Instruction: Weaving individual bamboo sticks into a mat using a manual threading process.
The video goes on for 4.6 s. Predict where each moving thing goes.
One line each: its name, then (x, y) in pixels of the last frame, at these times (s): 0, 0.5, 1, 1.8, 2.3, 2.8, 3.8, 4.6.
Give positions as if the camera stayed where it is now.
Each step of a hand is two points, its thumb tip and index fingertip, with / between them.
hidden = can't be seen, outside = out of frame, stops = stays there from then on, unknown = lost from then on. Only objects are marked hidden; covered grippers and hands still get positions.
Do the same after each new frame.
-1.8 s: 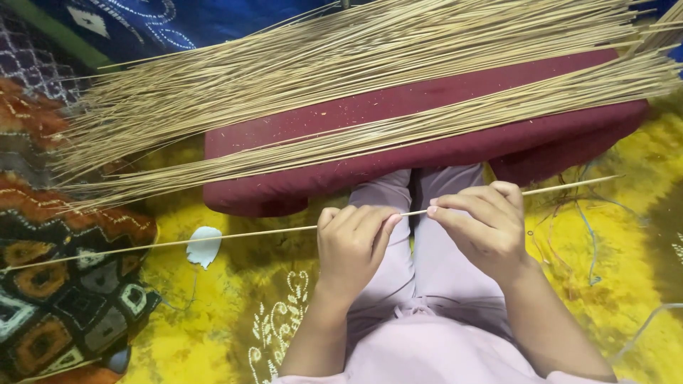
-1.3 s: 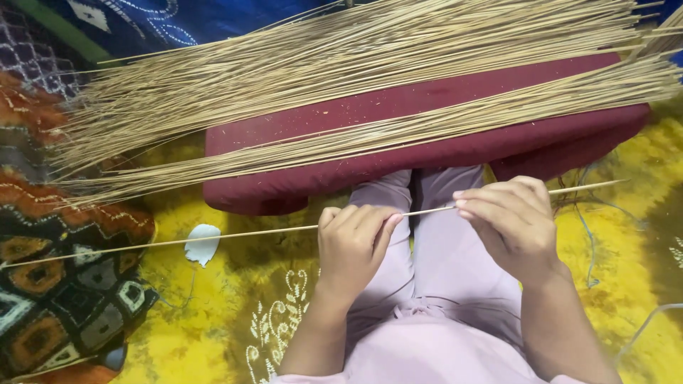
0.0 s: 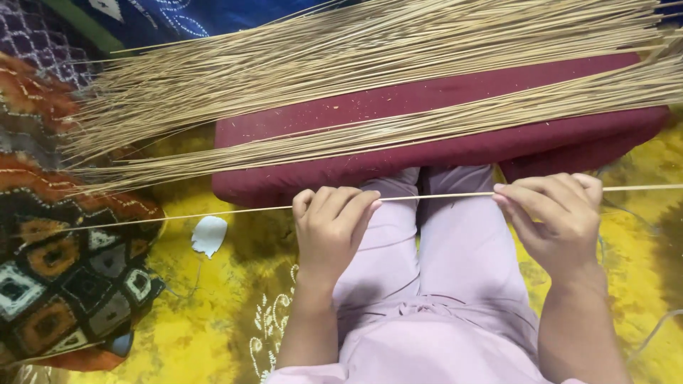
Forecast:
thin bamboo stick: (393, 198) (392, 219) (396, 200) (457, 184) (457, 203) (458, 209) (438, 221) (443, 232)
left hand: (378, 199)/(375, 198) (427, 216)/(428, 214) (373, 202)/(373, 198) (375, 198)/(380, 190) (386, 205)/(387, 200) (372, 208)/(370, 209) (410, 215)/(402, 220) (428, 231)/(429, 230)
right hand: (499, 191)/(498, 193) (456, 207)/(448, 216) (508, 191)/(507, 195) (534, 178)/(538, 181) (487, 198)/(473, 201) (474, 204)/(463, 210) (458, 217)/(444, 219) (464, 221)/(447, 230)

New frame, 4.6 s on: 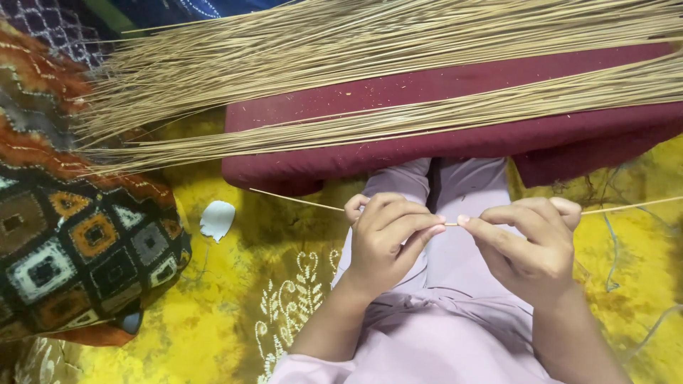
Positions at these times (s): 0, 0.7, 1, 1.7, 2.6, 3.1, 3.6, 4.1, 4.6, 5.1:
thin bamboo stick: (457, 224) (460, 207) (457, 210) (498, 189) (458, 199) (412, 171) (377, 199) (400, 115) hidden hidden
left hand: (441, 223)/(442, 222) (429, 210)/(422, 206) (433, 209)/(430, 207) (394, 198)/(395, 191) (407, 201)/(391, 211) (295, 183)/(294, 194) (409, 200)/(395, 202) (352, 132)/(346, 134) (381, 154)/(366, 110) (355, 133)/(345, 108)
right hand: (478, 214)/(460, 222) (472, 205)/(466, 209) (471, 208)/(464, 211) (527, 183)/(522, 187) (481, 197)/(467, 194) (594, 169)/(590, 160) (472, 195)/(463, 189) (556, 103)/(554, 97) (538, 120)/(558, 73) (532, 101)/(544, 80)

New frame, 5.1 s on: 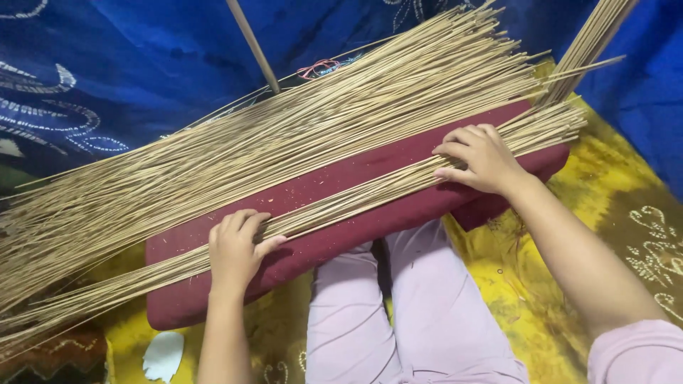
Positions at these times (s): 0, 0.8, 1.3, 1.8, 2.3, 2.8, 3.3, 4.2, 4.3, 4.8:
thin bamboo stick: hidden hidden hidden (249, 215) (239, 316) (277, 329) (278, 349) (286, 347) (285, 347) (263, 356)
left hand: (283, 239)/(267, 217) (284, 159)/(281, 157) (275, 151)/(272, 150) (292, 196)/(287, 196) (315, 283)/(310, 271) (277, 325)/(284, 315) (267, 350)/(274, 337) (276, 347)/(284, 337) (277, 347)/(284, 338) (292, 336)/(299, 331)
right hand: (434, 173)/(439, 152) (379, 121)/(377, 119) (381, 115)/(376, 111) (341, 178)/(327, 181) (377, 258)/(362, 254) (460, 262)/(468, 256) (466, 282)/(454, 277) (491, 279)/(489, 278) (475, 283)/(473, 280) (456, 301)/(431, 305)

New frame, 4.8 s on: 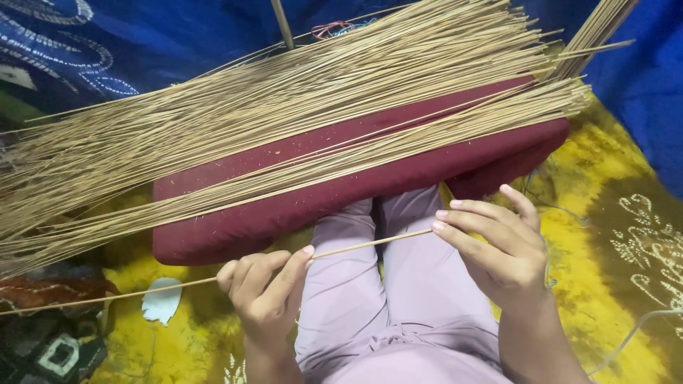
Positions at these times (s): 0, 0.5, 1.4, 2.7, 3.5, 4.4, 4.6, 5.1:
thin bamboo stick: (277, 266) (283, 264) (277, 260) (278, 257) (339, 243) (332, 241) (334, 252) (304, 258)
left hand: (303, 255)/(310, 252) (306, 256)/(308, 251) (306, 250)/(311, 249) (304, 247)/(308, 247) (331, 247)/(332, 240) (286, 252)/(281, 251) (322, 256)/(314, 253) (324, 252)/(316, 257)
right hand: (458, 227)/(435, 231) (478, 216)/(484, 212) (463, 233)/(470, 228) (474, 208)/(453, 211) (428, 226)/(426, 224) (449, 213)/(444, 219) (409, 232)/(410, 241) (423, 227)/(426, 239)

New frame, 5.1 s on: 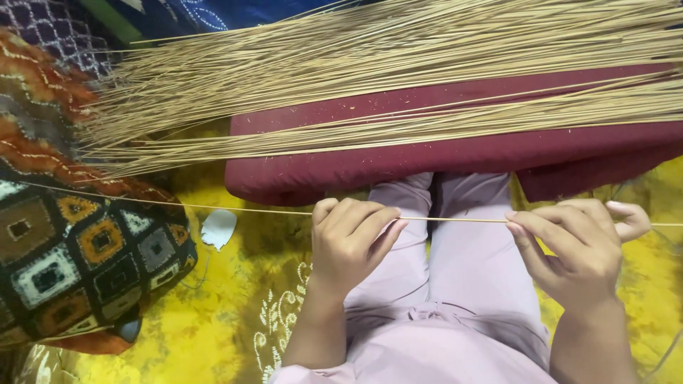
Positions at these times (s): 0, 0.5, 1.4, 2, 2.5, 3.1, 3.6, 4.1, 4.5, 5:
thin bamboo stick: (379, 217) (386, 217) (434, 244) (424, 244) (425, 245) (425, 241) (416, 240) (406, 227) (400, 228) (401, 223)
left hand: (404, 214)/(395, 217) (406, 219)/(404, 220) (400, 252)/(407, 252) (398, 242)/(394, 255) (402, 242)/(403, 252) (414, 254)/(420, 232) (410, 229)/(402, 248) (420, 231)/(400, 223) (415, 217)/(421, 229) (398, 216)/(390, 222)
right hand: (513, 212)/(514, 224) (525, 213)/(520, 218) (521, 226)/(517, 232) (524, 230)/(522, 231) (525, 224)/(518, 232) (525, 222)/(518, 228) (485, 223)/(476, 235) (485, 213)/(476, 224) (475, 220)/(467, 225) (477, 217)/(471, 223)

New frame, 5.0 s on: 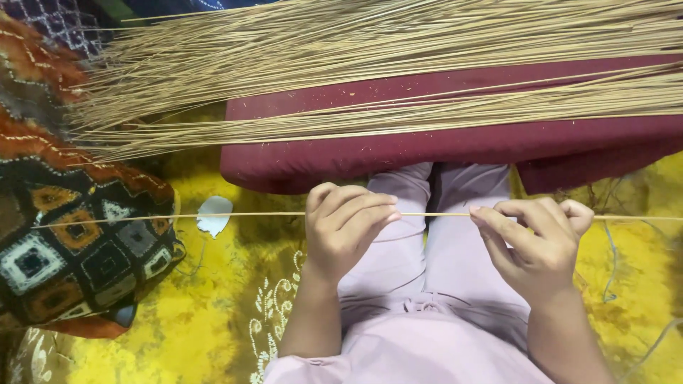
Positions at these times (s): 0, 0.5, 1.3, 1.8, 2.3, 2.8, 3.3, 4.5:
thin bamboo stick: (401, 214) (412, 218) (392, 210) (393, 206) (399, 202) (411, 204) (425, 183) (468, 198)
left hand: (398, 208)/(391, 213) (425, 215)/(419, 218) (338, 204)/(345, 214) (388, 210)/(377, 201) (329, 188)/(326, 188) (441, 213)/(430, 198) (324, 189)/(316, 191) (388, 199)/(370, 205)
right hand: (479, 210)/(473, 216) (474, 214)/(469, 218) (487, 203)/(482, 216) (488, 201)/(481, 210) (498, 198)/(494, 208) (493, 199)/(490, 208) (588, 186)/(583, 176) (525, 199)/(523, 199)

